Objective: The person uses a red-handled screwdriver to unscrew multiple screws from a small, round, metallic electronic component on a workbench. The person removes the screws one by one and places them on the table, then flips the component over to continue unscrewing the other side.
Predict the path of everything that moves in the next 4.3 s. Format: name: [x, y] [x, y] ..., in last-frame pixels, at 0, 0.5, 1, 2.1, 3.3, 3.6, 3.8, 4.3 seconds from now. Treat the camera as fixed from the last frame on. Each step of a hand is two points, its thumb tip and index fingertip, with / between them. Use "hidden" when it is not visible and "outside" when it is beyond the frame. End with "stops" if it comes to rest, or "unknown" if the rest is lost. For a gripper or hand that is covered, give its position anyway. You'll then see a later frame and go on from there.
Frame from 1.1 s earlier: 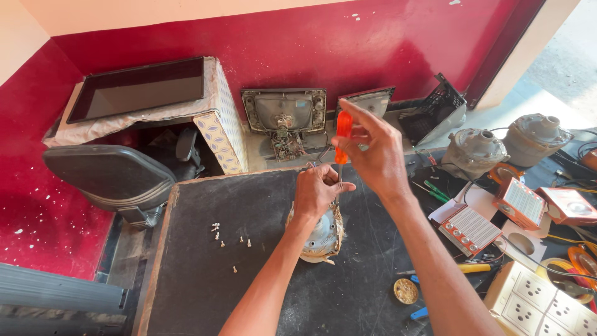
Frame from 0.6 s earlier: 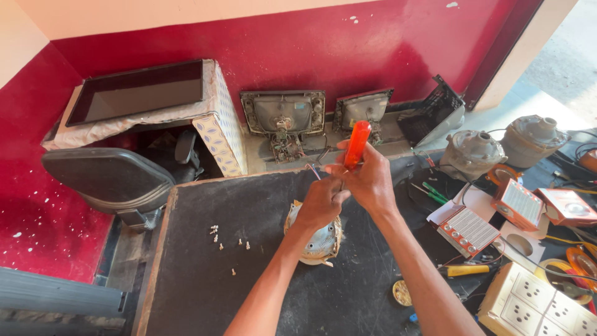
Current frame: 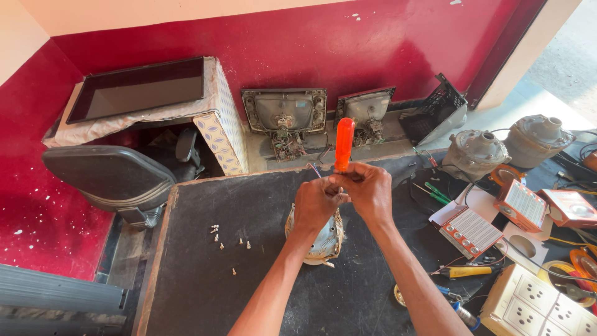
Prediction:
red-handled screwdriver: [340, 170] [341, 167] [348, 165] [380, 218] [372, 224] stops
round metal motor with wires: [315, 232] [315, 232] [315, 232] [315, 232] [309, 235] [309, 236] [316, 234] [328, 231]
left hand: [345, 200]/[336, 196] [339, 212]/[333, 209] [340, 211]/[335, 206] [247, 232]/[241, 237] [328, 261]/[294, 214] [328, 268]/[292, 214] [330, 269]/[289, 209] [329, 260]/[308, 200]
right hand: [334, 177]/[338, 168] [334, 178]/[336, 164] [338, 175]/[340, 161] [380, 224]/[379, 217] [301, 235]/[308, 211] [304, 232]/[313, 212] [317, 214]/[319, 208] [335, 206]/[323, 211]

